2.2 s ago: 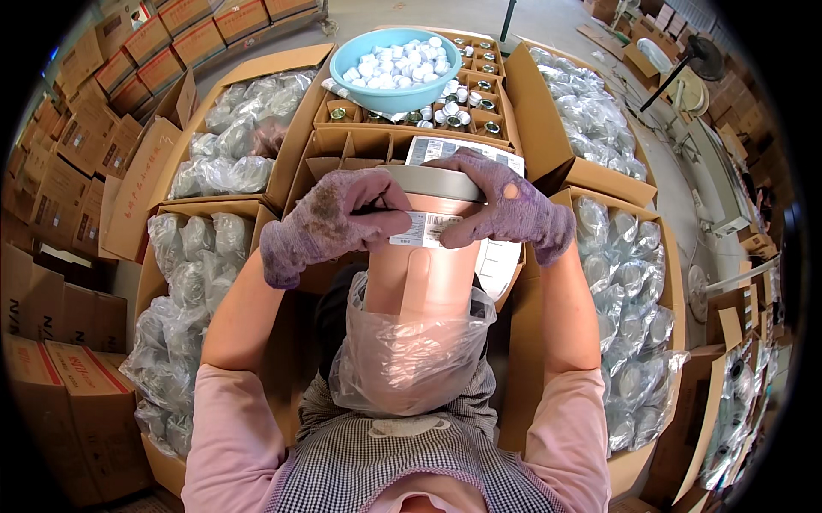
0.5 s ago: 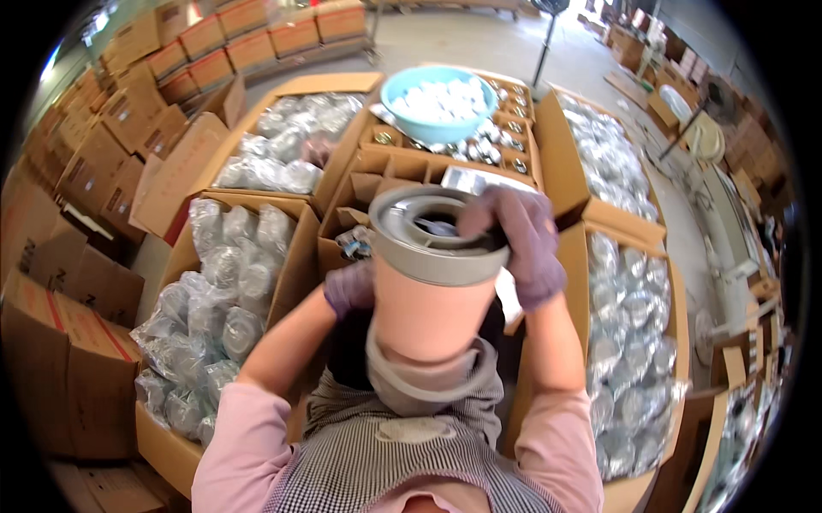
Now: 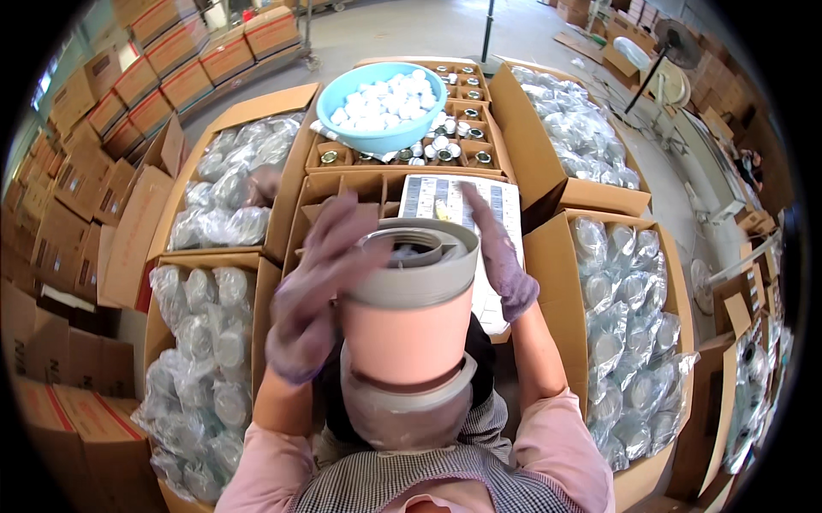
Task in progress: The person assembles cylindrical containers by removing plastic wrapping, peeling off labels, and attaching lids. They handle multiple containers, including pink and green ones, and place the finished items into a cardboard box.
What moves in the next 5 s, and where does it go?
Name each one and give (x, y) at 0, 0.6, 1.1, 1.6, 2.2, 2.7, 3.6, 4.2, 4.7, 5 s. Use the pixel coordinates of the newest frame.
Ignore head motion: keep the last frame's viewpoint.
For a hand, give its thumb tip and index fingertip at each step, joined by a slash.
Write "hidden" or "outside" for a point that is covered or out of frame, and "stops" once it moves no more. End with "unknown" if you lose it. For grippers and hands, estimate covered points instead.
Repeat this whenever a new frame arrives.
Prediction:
pink cylindrical container body: (407, 340) (360, 313) (360, 313) (360, 313) (360, 313) (360, 313) (360, 313) (360, 313) (382, 319) (383, 324)
grey screw-on lid: (411, 256) (387, 168) (381, 179) (403, 185) (374, 207) (300, 192) (324, 207) (328, 210) (333, 214) (336, 217)
silver glass liner: hidden hidden hidden hidden hidden (389, 280) (372, 237) (348, 174) (377, 179) (387, 263)
white label sheets: (462, 231) (462, 231) (462, 231) (462, 231) (462, 231) (471, 232) (475, 271) stops
left hand: (306, 265)/(362, 221) (367, 199)/(368, 166) (393, 219)/(376, 182) (383, 217)/(373, 182) (349, 209)/(338, 180) (315, 220)/(302, 193) (298, 211)/(292, 190) (307, 187)/(352, 207) (322, 218)/(357, 195) (339, 265)/(354, 231)
right hand: (474, 232)/(458, 188) (429, 136)/(431, 128) (400, 184)/(414, 151) (393, 190)/(407, 153) (380, 215)/(364, 207) (437, 277)/(435, 241) (390, 287)/(382, 272) (354, 199)/(336, 152) (414, 145)/(401, 94) (414, 258)/(381, 226)

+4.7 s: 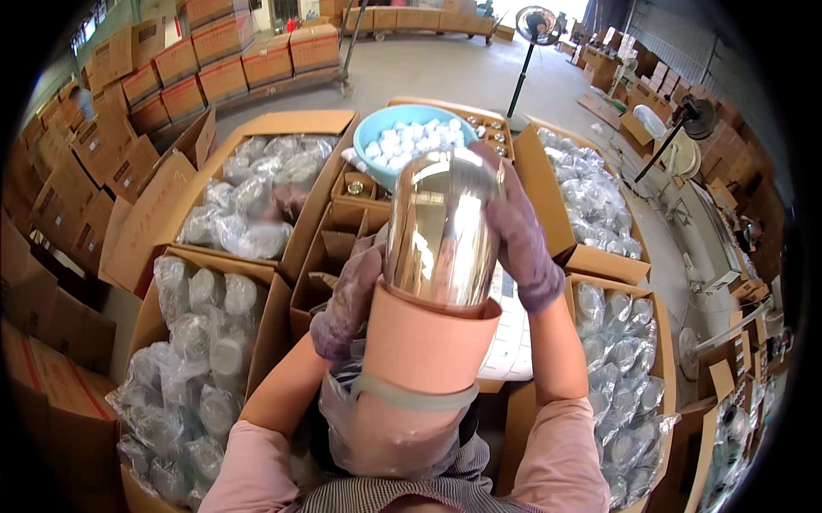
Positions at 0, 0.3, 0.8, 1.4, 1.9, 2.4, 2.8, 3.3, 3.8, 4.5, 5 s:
pink cylindrical container body: (421, 359) (424, 363) (429, 383) (428, 396) (430, 405) (431, 407) (427, 380) (427, 380) (427, 380) (429, 374) (444, 407)
grey screw-on lid: (384, 252) (391, 256) (400, 271) (407, 282) (411, 291) (405, 296) (402, 235) (421, 188) (453, 188) (441, 299) (467, 332)
silver glass liner: (443, 231) (436, 309) (427, 331) (440, 345) (426, 348) (425, 351) (438, 329) (438, 329) (438, 329) hidden hidden
left hand: (379, 254)/(408, 238) (389, 302)/(402, 272) (390, 327)/(394, 297) (393, 328)/(398, 309) (398, 332)/(400, 319) (402, 331)/(402, 329) (389, 273)/(362, 205) (372, 209)/(386, 186) (430, 274)/(418, 202) (403, 313)/(424, 285) (464, 368)/(474, 323)
right hand: (484, 209)/(473, 155) (460, 308)/(432, 274) (443, 345)/(410, 309) (473, 338)/(431, 311) (431, 370)/(423, 331) (437, 364)/(415, 325) (469, 293)/(454, 297) (417, 243)/(489, 152) (425, 206)/(440, 151) (500, 250)/(454, 254) (477, 287)/(432, 282)

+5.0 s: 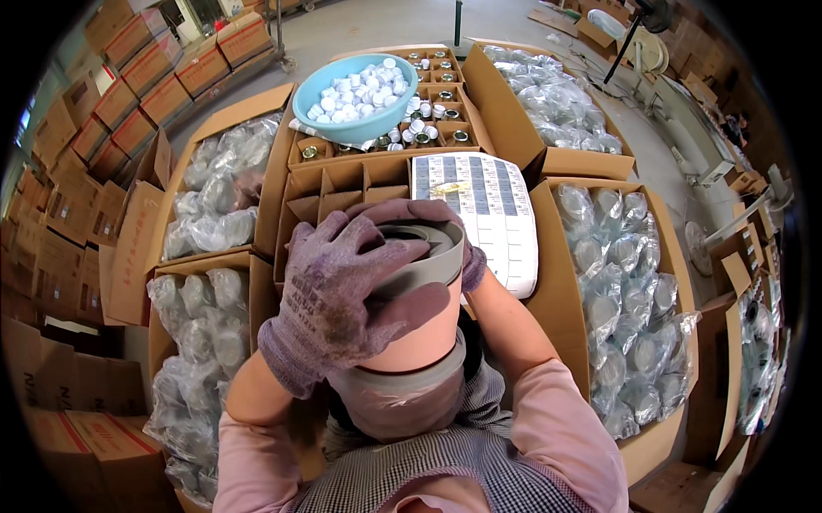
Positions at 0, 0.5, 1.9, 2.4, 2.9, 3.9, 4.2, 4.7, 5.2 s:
pink cylindrical container body: (411, 340) (376, 314) (367, 320) (407, 364) (420, 362) (396, 340) (150, 344) (150, 345) (170, 357)
grey screw-on lid: (414, 254) (360, 235) (352, 253) (407, 290) (433, 282) (502, 169) (179, 277) (122, 336) (154, 350)
clear plastic bag: (401, 404) (401, 404) (401, 404) (399, 441) (400, 429) (386, 316) (150, 346) (138, 341) (162, 354)
left hand: (411, 292)/(411, 242) (313, 225)/(328, 192) (280, 257)/(335, 258) (376, 311)/(365, 263) (334, 374)/(342, 341) (352, 398)/(328, 351) (139, 369)/(119, 351) (182, 359)/(183, 358) (195, 354)/(199, 354)
right hand: (417, 206)/(370, 215) (454, 206)/(391, 183) (374, 267)/(375, 241) (401, 286)/(407, 256) (447, 262)/(419, 249) (570, 180)/(574, 131) (309, 285)/(303, 282) (352, 278)/(350, 284) (368, 282)/(366, 286)

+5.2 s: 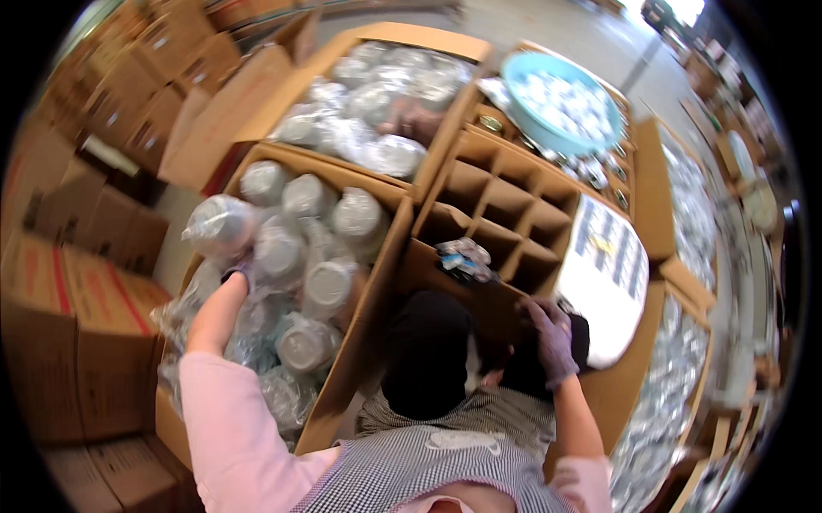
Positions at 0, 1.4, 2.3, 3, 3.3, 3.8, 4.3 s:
white label sheets: (601, 280) (612, 293) (600, 285) (594, 110) (513, 214) (539, 198) (517, 206)
small yellowish tool: (601, 246) (592, 243) (648, 282) (636, 177) (552, 251) (576, 254) (531, 239)
left hand: (261, 248)/(263, 250) (571, 276)/(573, 228) (554, 237)/(551, 214) (454, 117)/(450, 95) (435, 207)/(433, 188) (487, 218)/(508, 205) (454, 241)/(478, 222)
right hand: (532, 303)/(522, 303) (594, 255)/(594, 244) (633, 276)/(633, 267) (614, 176)/(617, 154) (534, 254)/(537, 243) (563, 251)/(569, 236) (520, 244)/(524, 232)

